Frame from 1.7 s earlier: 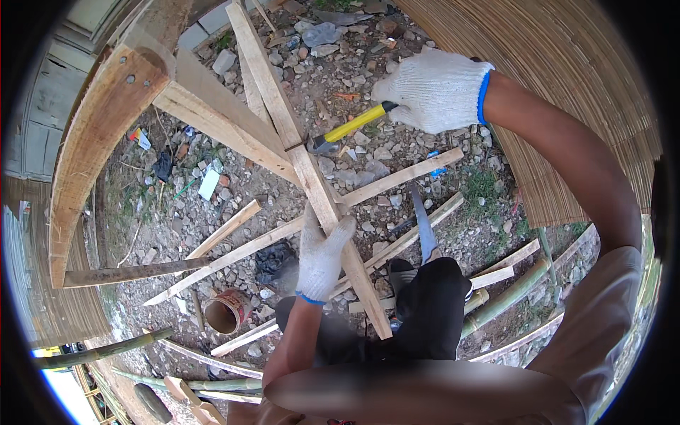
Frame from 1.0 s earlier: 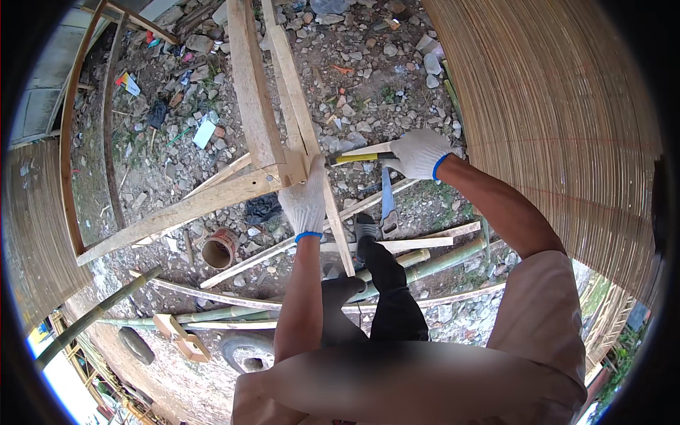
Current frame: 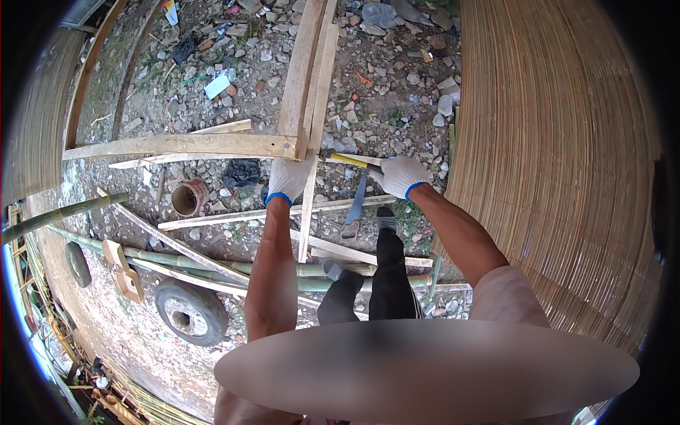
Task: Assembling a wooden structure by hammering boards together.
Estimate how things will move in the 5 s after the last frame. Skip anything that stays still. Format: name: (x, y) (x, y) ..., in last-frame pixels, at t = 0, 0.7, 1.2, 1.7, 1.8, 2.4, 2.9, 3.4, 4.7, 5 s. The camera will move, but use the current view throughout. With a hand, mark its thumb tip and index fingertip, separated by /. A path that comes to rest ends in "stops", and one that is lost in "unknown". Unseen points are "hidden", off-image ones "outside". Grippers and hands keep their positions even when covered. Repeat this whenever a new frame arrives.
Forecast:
yellow-handled claw hammer: (351, 161) (351, 167) (340, 170) (329, 173) (329, 176) (360, 201) (361, 218) (347, 225) (361, 234) (345, 224)
short straight wooden board: (314, 143) (302, 151) (287, 153) (338, 186) stops
left hand: (312, 151)/(301, 146) (315, 163)/(304, 166) (303, 165)/(294, 155) (290, 171)/(275, 160) (268, 181)/(255, 173) (267, 177)/(256, 164) (295, 143)/(286, 141) (292, 150)/(272, 128) (302, 186)/(303, 183) (308, 189)/(316, 176)
right hand: (371, 175)/(387, 174) (375, 178)/(387, 179) (367, 181)/(377, 182) (349, 182)/(357, 182) (344, 184)/(353, 185) (369, 214)/(379, 219) (365, 233)/(373, 235) (358, 234)/(362, 232) (334, 215)/(340, 215) (352, 228)/(360, 222)

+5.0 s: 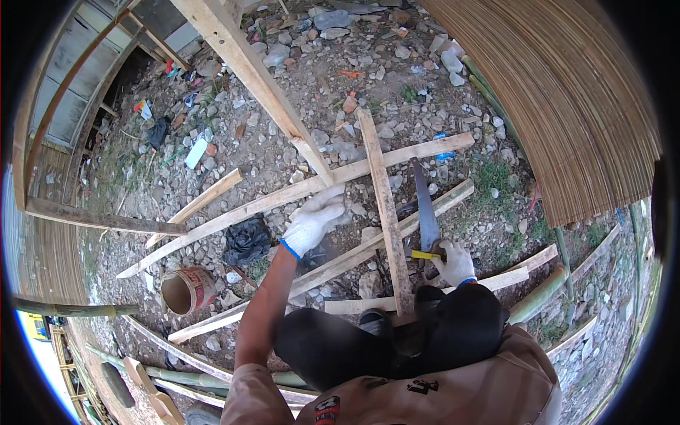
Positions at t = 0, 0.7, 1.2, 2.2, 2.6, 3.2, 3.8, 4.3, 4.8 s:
yellow-handled claw hammer: (425, 255) outside (334, 57) (351, 34) (356, 32) (357, 38) (344, 35) (379, 40) (325, 45)
left hand: (340, 207)/(345, 188) (250, 0)/outside (231, 17)/(223, 11) (228, 20)/(219, 13) (224, 24)/(216, 17) (228, 19)/(217, 18) (221, 22)/(215, 16) (227, 24)/(220, 19) (227, 13)/(224, 5)
right hand: (438, 258)/(444, 244) outside (321, 101)/(309, 94) (319, 91)/(326, 51) (313, 88)/(326, 48) (323, 90)/(333, 51) (315, 86)/(324, 50) (337, 83)/(349, 51) (298, 98)/(310, 58)

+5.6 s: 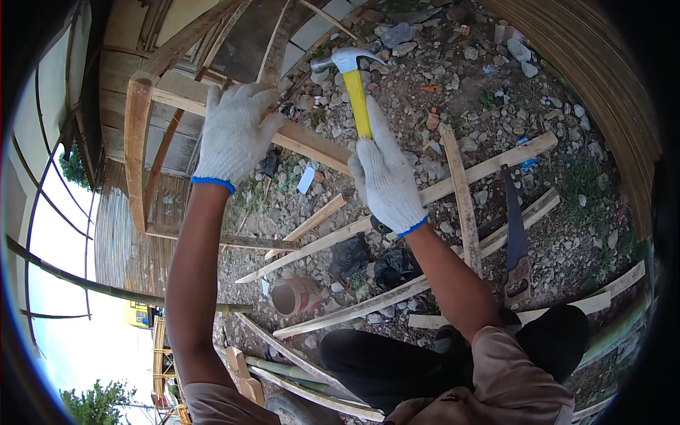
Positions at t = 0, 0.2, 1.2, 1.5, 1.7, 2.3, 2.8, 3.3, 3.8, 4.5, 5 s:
yellow-handled claw hammer: (357, 103) (346, 112) (390, 112) (360, 111) (354, 103) (360, 98) (358, 108) (352, 117) (343, 117) (421, 81) (348, 105)
left hand: (272, 111)/(269, 90) (255, 89)/(251, 86) (254, 123)/(255, 116) (262, 98)/(266, 83) (275, 105)/(275, 97) (279, 118)/(271, 101) (265, 107)/(261, 95) (278, 133)/(226, 108) (272, 116)/(264, 113) stops
right hand: (361, 142)/(366, 104) (354, 150)/(358, 113) (392, 136)/(402, 118) (363, 138)/(368, 138) (355, 138)/(346, 134) (358, 131)/(352, 150) (364, 137)/(355, 156) (359, 151)/(354, 131) (353, 150)/(341, 149) (398, 120)/(380, 136) (357, 150)/(354, 148)

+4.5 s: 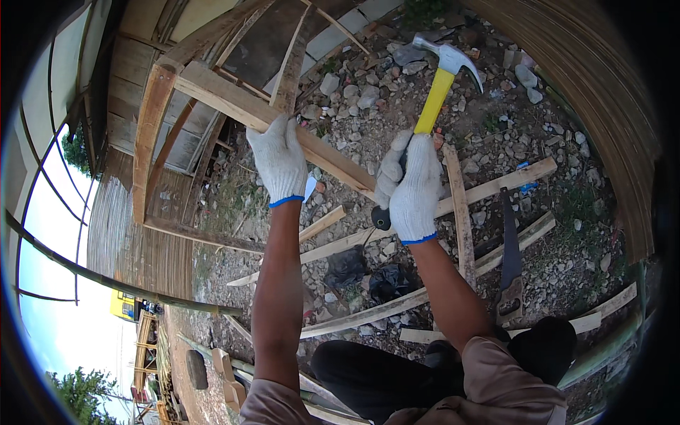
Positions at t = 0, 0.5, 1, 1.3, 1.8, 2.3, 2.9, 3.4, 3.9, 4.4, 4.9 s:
yellow-handled claw hammer: (435, 101) (363, 118) (472, 107) (386, 116) (456, 115) (364, 122) (355, 126) (361, 126) (359, 127) (453, 118) (345, 142)
left hand: (289, 123)/(281, 116) (288, 122)/(282, 115) (290, 122)/(283, 116) (287, 121)/(281, 117) (289, 120)/(283, 117) (287, 122)/(280, 118) (287, 121)/(279, 118) (284, 125)/(277, 121) (291, 112)/(286, 111) (294, 109)/(292, 111) (287, 113)/(287, 114)
right hand: (411, 136)/(391, 150) (368, 161)/(364, 159) (427, 152)/(406, 151) (377, 168)/(372, 177) (414, 161)/(392, 164) (369, 165)/(363, 178) (361, 168)/(357, 180) (362, 171)/(360, 185) (362, 170)/(356, 187) (405, 159)/(387, 167) (356, 179)/(351, 191)

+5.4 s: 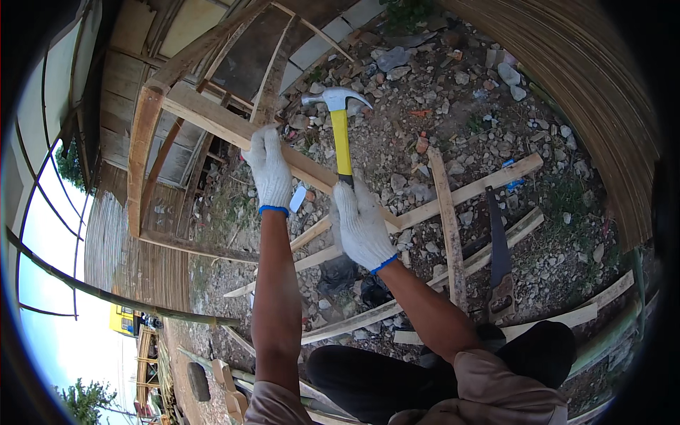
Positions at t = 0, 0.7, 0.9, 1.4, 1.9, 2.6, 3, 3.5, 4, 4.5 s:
yellow-handled claw hammer: (341, 141) (376, 127) (369, 133) (329, 139) (349, 120) (376, 111) (372, 102) (432, 101) (350, 120) (373, 105)
right hand: (336, 187)/(331, 196) (358, 171)/(350, 184) (363, 175)/(352, 182) (336, 178)/(333, 189) (337, 174)/(333, 183) (372, 155)/(363, 170) (373, 152)/(363, 160) (395, 143)/(375, 163) (355, 166)/(346, 176) (372, 149)/(370, 163)

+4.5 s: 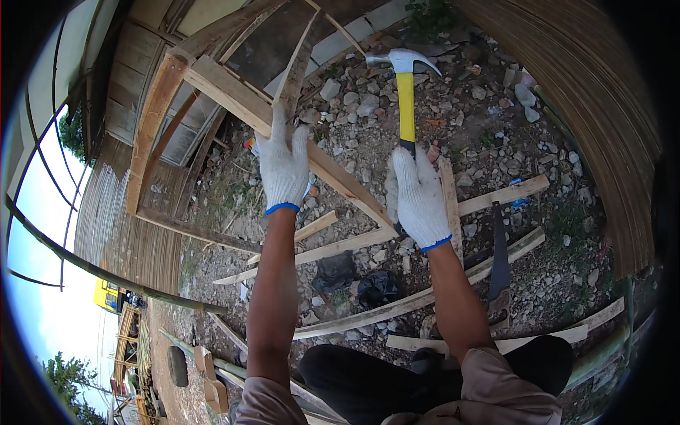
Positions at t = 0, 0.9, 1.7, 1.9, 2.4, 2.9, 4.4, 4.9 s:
yellow-handled claw hammer: (406, 106) (364, 82) (436, 105) (364, 141) (420, 109) (400, 112) (387, 92) (445, 118)
left hand: (298, 128)/(281, 109) (254, 82)/(256, 88) (298, 128)/(293, 122) (300, 125)/(295, 118) (295, 132)/(291, 127) (301, 126)/(298, 118) (277, 95)/(277, 100) (281, 93)/(284, 97)
right hand: (399, 149)/(393, 163) (383, 123)/(389, 137) (418, 147)/(404, 158) (367, 179)/(367, 195) (397, 157)/(385, 173) (396, 149)/(385, 167) (396, 128)/(392, 144) (413, 150)/(399, 160)

